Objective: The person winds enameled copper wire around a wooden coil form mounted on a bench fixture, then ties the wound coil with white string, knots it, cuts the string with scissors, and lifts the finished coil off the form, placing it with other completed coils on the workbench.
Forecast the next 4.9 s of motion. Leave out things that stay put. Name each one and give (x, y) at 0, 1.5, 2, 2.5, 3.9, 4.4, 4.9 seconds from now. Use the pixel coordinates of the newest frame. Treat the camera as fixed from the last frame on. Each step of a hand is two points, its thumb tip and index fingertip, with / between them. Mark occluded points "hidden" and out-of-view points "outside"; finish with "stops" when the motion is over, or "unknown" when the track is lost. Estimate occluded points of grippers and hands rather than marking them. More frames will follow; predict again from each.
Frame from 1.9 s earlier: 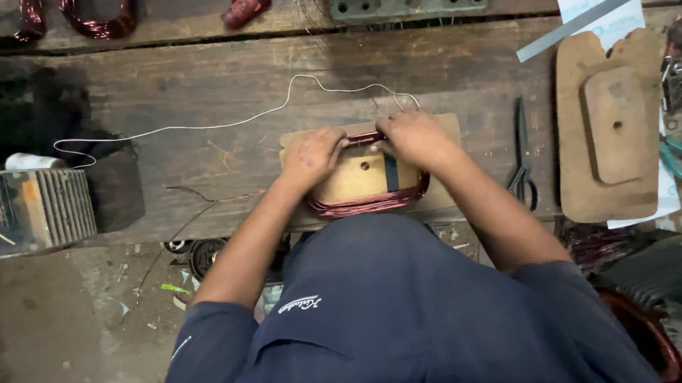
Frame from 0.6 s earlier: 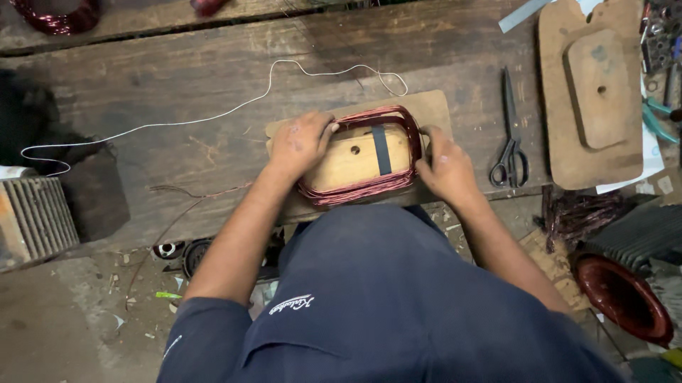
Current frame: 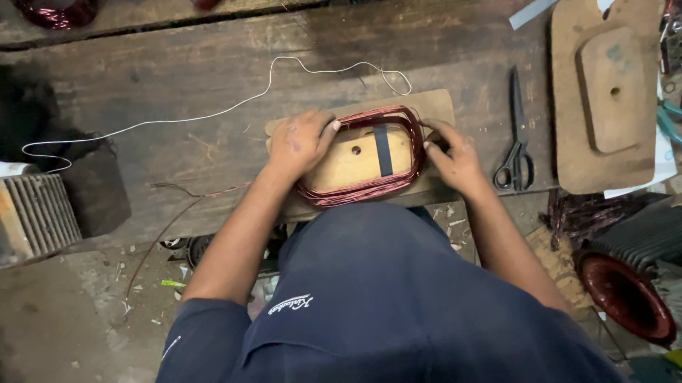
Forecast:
white string: (222, 112) (222, 112) (222, 112) (217, 111) (217, 149) stops
right hand: (429, 146)/(425, 122) (366, 127)/(361, 116) (387, 88)/(397, 77) (435, 72)/(426, 66) (370, 108)/(357, 106) (361, 112)/(351, 110) (372, 128)/(357, 131)

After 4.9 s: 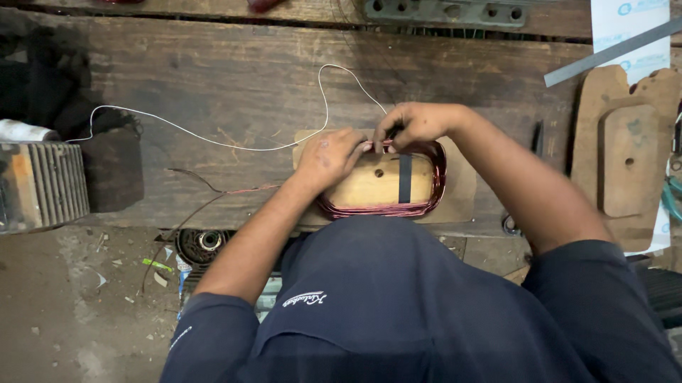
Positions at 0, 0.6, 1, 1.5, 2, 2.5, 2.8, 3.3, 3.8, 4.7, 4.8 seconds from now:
left hand: (367, 147)/(363, 140) (366, 147)/(368, 138) (365, 148)/(364, 139) (364, 150)/(359, 138) (365, 143)/(361, 131) (371, 133)/(377, 119) (374, 126)/(376, 123) (379, 130)/(384, 123) (381, 140)/(387, 133) (386, 140)/(390, 130) (382, 134)/(386, 129)
right hand: (395, 153)/(379, 153) (389, 141)/(381, 138) (380, 118)/(375, 112) (379, 115)/(374, 108) (379, 114)/(375, 109) (381, 116)/(377, 104) (401, 139)/(396, 131) (399, 144)/(396, 137) (391, 139)/(393, 132) (405, 140)/(409, 131) (403, 145)/(407, 133)

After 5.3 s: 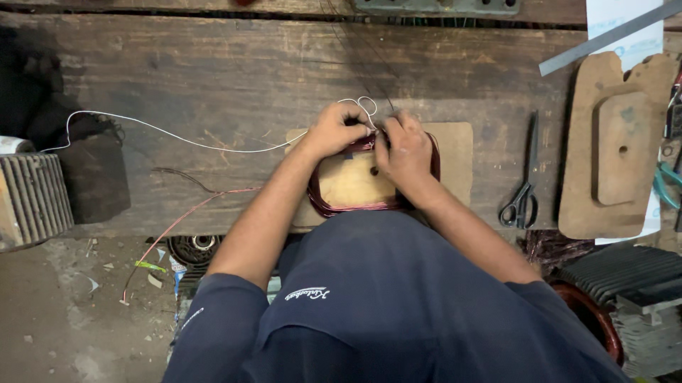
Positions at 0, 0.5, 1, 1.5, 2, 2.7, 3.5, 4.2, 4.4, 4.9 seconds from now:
white string: (237, 151) (238, 151) (241, 151) (245, 140) (244, 139) (245, 140) (247, 143) (248, 141) (245, 139) (250, 141)
left hand: (366, 130)/(366, 123) (371, 126)/(364, 120) (365, 129)/(360, 121) (368, 128)/(364, 123) (368, 129)/(363, 112) (371, 128)/(370, 119) (361, 119)/(363, 115) (361, 116)/(360, 111) (357, 115)/(356, 111) (359, 123)/(359, 116)
right hand: (380, 134)/(383, 123) (387, 133)/(386, 130) (360, 188)/(355, 177) (364, 186)/(360, 176) (371, 179)/(370, 176) (378, 177)/(373, 165) (377, 165)/(375, 161) (385, 164)/(382, 163) (379, 160)/(378, 160) (378, 159)/(377, 160)

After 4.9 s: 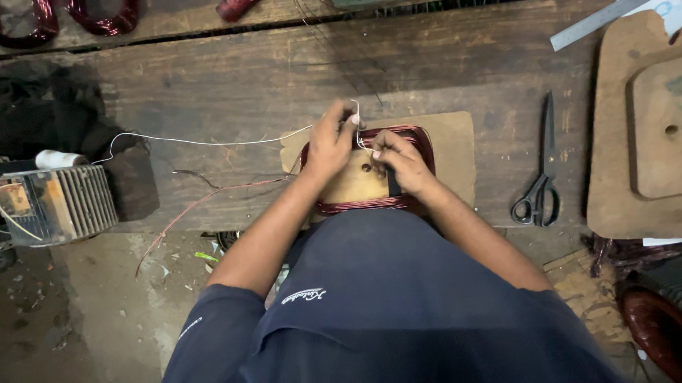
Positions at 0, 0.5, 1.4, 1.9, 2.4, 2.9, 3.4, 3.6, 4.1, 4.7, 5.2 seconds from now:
left hand: (354, 118)/(354, 110) (367, 127)/(365, 119) (371, 127)/(376, 115) (375, 130)/(380, 122) (374, 129)/(371, 116) (372, 126)/(370, 120) stops
right hand: (378, 153)/(378, 154) (418, 140)/(412, 128) (405, 81)/(397, 74) (402, 80)/(395, 72) (400, 84)/(393, 76) (379, 83)/(370, 73) (350, 109)/(343, 66) (382, 115)/(389, 85) (380, 127)/(386, 109) (375, 136)/(391, 119) (375, 133)/(392, 118)

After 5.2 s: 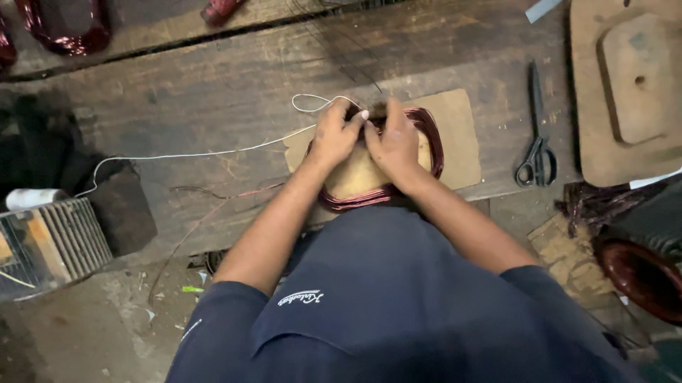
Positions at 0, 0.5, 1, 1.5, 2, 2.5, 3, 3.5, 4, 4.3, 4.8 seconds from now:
white string: (249, 148) (251, 147) (250, 147) (249, 147) (248, 147) (246, 147) (244, 145) (246, 143) (241, 147) (238, 144) (265, 138)
left hand: (364, 114)/(357, 110) (363, 113)/(357, 105) (369, 108)/(361, 105) (369, 108)/(364, 105) (370, 107)/(362, 104) (362, 103)/(353, 99) (355, 97)/(347, 98) (356, 91)/(349, 92) (371, 75)/(365, 69) (346, 92)/(338, 87) (283, 57)/(225, 18)
right hand: (368, 123)/(383, 106) (367, 118)/(369, 110) (368, 121)/(365, 119) (371, 116)/(370, 109) (377, 119)/(378, 114) (373, 132)/(373, 121) (368, 137)/(368, 119) (369, 133)/(370, 117) (368, 100)/(362, 78) (365, 93)/(367, 84) (357, 87)/(360, 82)

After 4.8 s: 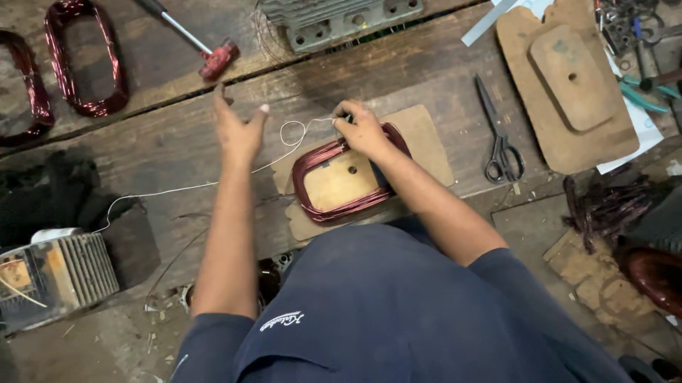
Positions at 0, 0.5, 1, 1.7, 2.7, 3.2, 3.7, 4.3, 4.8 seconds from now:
white string: (256, 170) (248, 176) (235, 179) (235, 174) (233, 179) (234, 180) (236, 181) (236, 180) (217, 181)
black scissors: (499, 137) (499, 137) (498, 140) (387, 197) (340, 187) (337, 171) (363, 149) (457, 109) (457, 109)
left hand: (266, 100)/(216, 75) (329, 141)/(323, 138) (311, 133)/(305, 138) (319, 123)/(313, 126) (318, 134)/(312, 139) (320, 136)/(314, 141) (315, 136)/(312, 144) (310, 179)/(302, 180) (233, 311)/(223, 313)
right hand: (332, 119)/(335, 115) (361, 128)/(363, 116) (487, 168)/(503, 156) (429, 214)/(386, 224) (370, 190)/(347, 214) (374, 177)/(347, 203) (402, 181)/(373, 199) (392, 150)/(383, 124) (301, 98)/(284, 101)

